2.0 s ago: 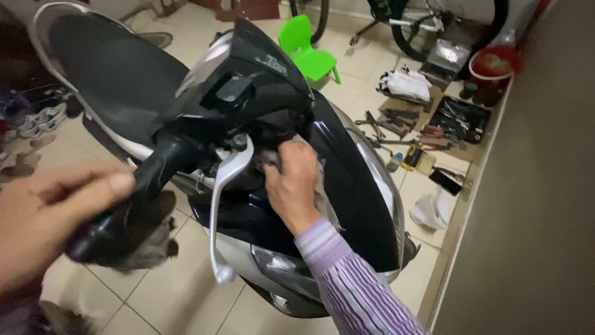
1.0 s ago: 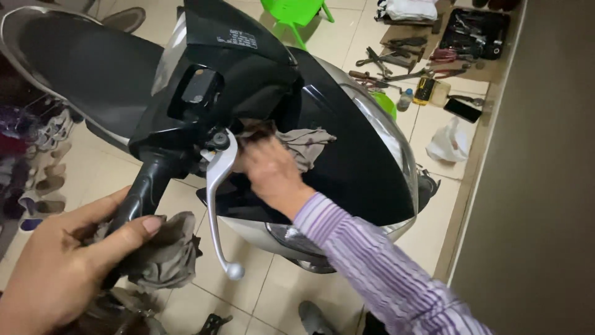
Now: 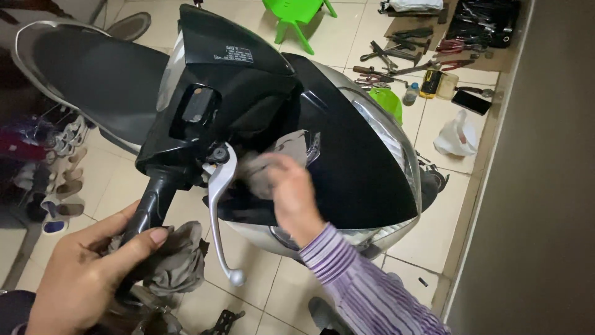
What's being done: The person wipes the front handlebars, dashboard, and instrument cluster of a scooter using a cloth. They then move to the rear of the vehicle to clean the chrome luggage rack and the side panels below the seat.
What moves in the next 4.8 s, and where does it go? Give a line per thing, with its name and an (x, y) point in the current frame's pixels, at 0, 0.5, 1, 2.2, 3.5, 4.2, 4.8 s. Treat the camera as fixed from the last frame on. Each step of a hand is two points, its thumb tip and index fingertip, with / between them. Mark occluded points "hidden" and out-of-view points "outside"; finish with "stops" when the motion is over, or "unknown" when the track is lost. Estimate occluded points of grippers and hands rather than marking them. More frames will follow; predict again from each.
gray-brown stained cloth: (277, 160) (284, 121) (267, 145) (254, 151) (278, 134) (257, 150) (243, 160)
gray crumpled rag: (175, 261) (175, 262) (178, 259) (168, 262) (131, 285) (124, 298) (103, 295)
scooter handlebar with speedometer: (216, 93) (215, 93) (217, 91) (216, 89) (214, 83) (213, 78) (215, 83)
left hand: (164, 231)/(153, 206) (166, 229)/(156, 201) (164, 229)/(160, 203) (160, 231)/(160, 204) (125, 246)/(137, 207) (109, 242)/(134, 205) (92, 245)/(114, 221)
right hand: (265, 177)/(263, 157) (274, 145)/(286, 116) (276, 165)/(274, 171) (246, 193)/(247, 185) (236, 187)/(238, 172) (267, 161)/(266, 138) (276, 153)/(268, 143)

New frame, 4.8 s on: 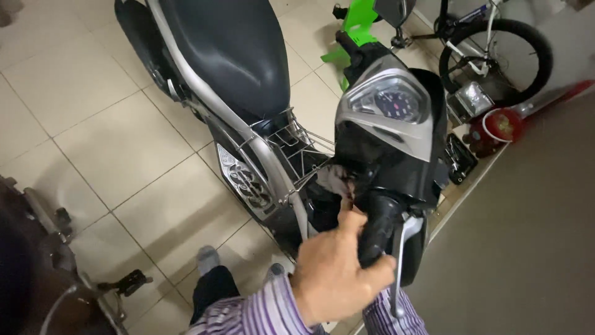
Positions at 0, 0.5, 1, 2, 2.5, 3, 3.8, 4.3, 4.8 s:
gray-brown stained cloth: (335, 179) (336, 174) (283, 152) (277, 134) (284, 135) (328, 161) (260, 149) (228, 132) (324, 174)
gray crumpled rag: (307, 278) (268, 262) (240, 182) (238, 142) (219, 130) (195, 103) (204, 110) (186, 109) (179, 94)
scooter handlebar with speedometer: (389, 126) (388, 113) stops
left hand: (390, 256)/(368, 228) (300, 232)/(301, 219) (261, 164)/(266, 163) (265, 130)/(266, 139) (250, 126)/(256, 136) (225, 101)/(228, 113) (229, 114)/(238, 121) (208, 113)/(227, 128) (204, 93)/(210, 103)
right hand: (369, 193)/(373, 184) (335, 185)/(356, 181) (288, 167)/(289, 157) (271, 137)/(273, 135) (274, 132)/(290, 145) (310, 166)/(325, 154) (257, 151)/(262, 153) (214, 129)/(230, 137) (306, 176)/(311, 177)

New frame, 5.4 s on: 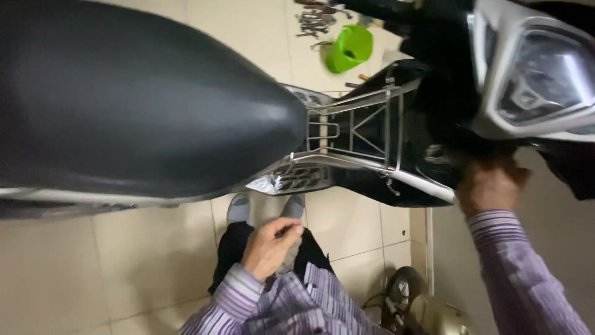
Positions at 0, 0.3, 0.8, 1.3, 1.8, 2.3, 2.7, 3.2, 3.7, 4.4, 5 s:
gray-brown stained cloth: (483, 156) (424, 198) (458, 196) (471, 193) (436, 209) (418, 225) (446, 232) (473, 179) (465, 171) stops
gray crumpled rag: (289, 256) (290, 255) (326, 265) (356, 272) (405, 235) (383, 241) (388, 248) (380, 243) (342, 244) (312, 243) (354, 245)
left hand: (300, 229)/(301, 226) (303, 228)/(304, 225) (339, 238)/(337, 238) (368, 248)/(365, 247) (432, 222)/(419, 209) (404, 218)/(394, 208) (415, 242)/(391, 221) (402, 228)/(395, 215) (359, 228)/(353, 222) (326, 221)/(322, 219) (369, 224)/(362, 218)
right hand: (474, 181)/(478, 173) (428, 209)/(430, 192) (456, 201)/(473, 190) (483, 195)/(487, 206) (434, 215)/(438, 213) (421, 236)/(427, 245) (454, 236)/(459, 243) (449, 191)/(482, 169) (434, 171)/(467, 160) (438, 175)/(475, 151) (450, 179)/(465, 159)

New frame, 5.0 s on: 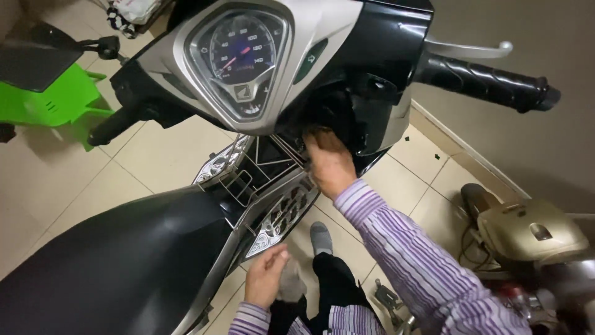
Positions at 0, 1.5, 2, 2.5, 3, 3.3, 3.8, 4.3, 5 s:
gray-brown stained cloth: (316, 137) (308, 133) (315, 129) (313, 134) (304, 133) (308, 163) (308, 147) stops
gray crumpled rag: (290, 281) (297, 171) (301, 162) (305, 152) (291, 163) (294, 181) hidden hidden hidden
left hand: (286, 254)/(288, 246) (296, 128)/(295, 141) (308, 120)/(310, 135) (314, 108)/(302, 118) (290, 140)/(289, 136) (307, 167)/(293, 155) (290, 135)/(282, 136) (289, 133)/(277, 128) (255, 150)/(247, 142)
right hand: (316, 157)/(306, 134) (311, 146)/(318, 125) (307, 151)/(318, 127) (311, 153)/(318, 132) (310, 136)/(309, 132) (323, 162)/(318, 161) (331, 127)/(322, 132) (330, 130)/(321, 135) (330, 144)/(326, 140)

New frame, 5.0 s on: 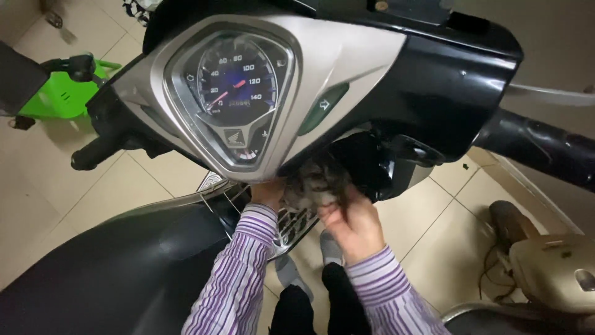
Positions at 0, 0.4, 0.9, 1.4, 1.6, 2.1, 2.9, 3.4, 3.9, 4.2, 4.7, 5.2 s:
gray-brown stained cloth: (316, 184) (309, 187) (310, 191) (336, 196) (326, 188) (333, 189) (361, 248) (329, 295) (372, 282) (390, 229) (364, 182) (335, 189)
gray crumpled rag: hidden hidden hidden hidden hidden hidden (321, 270) outside (299, 324) (281, 299) (270, 245) (265, 242)
left hand: (256, 178)/(248, 167) (279, 175)/(270, 162) (276, 177)/(275, 165) (318, 183)/(315, 180) (317, 183)/(321, 179) (310, 186)/(312, 183) (321, 272)/(317, 253) (328, 322)/(338, 309) (308, 326)/(303, 303) (286, 293)/(280, 273) (274, 230)/(266, 213) (276, 220)/(266, 209)
right hand: (341, 181)/(337, 178) (334, 192)/(328, 193) (324, 201)/(318, 206) (346, 213)/(350, 196) (316, 187)/(323, 185) (339, 199)/(345, 187) (361, 251)/(363, 240) (341, 308)/(336, 288) (372, 283)/(376, 268) (388, 226)/(408, 227) (359, 184)/(376, 174) (337, 193)/(336, 186)

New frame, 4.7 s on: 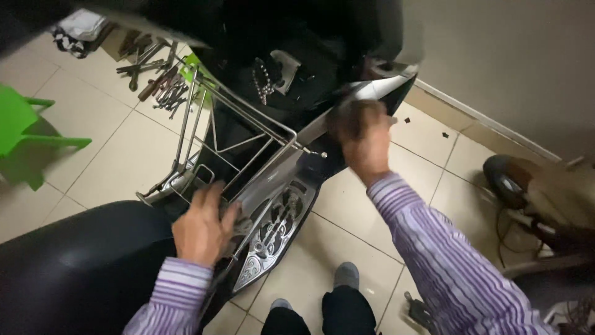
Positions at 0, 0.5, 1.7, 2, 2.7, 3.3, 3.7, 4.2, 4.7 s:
gray-brown stained cloth: (346, 121) (311, 137) (298, 132) (276, 143) (281, 137) (285, 135) (288, 118) (289, 139) (274, 91)
gray crumpled rag: (237, 228) (232, 230) (240, 232) (238, 237) (263, 174) (269, 174) (256, 153) (255, 168) (247, 129)
left hand: (239, 205)/(223, 186) (242, 196)/(226, 186) (238, 198)/(226, 188) (245, 203)/(226, 192) (257, 126)/(251, 142) (277, 131)/(256, 115) (239, 107)/(228, 97) (276, 126)/(252, 132) (230, 81)/(221, 77)
right hand: (340, 126)/(357, 106) (314, 145)/(310, 130) (305, 130)/(299, 130) (293, 144)/(289, 139) (291, 141)/(287, 137) (295, 139)/(289, 133) (340, 148)/(347, 136) (352, 135)/(359, 119) (352, 135)/(356, 122)

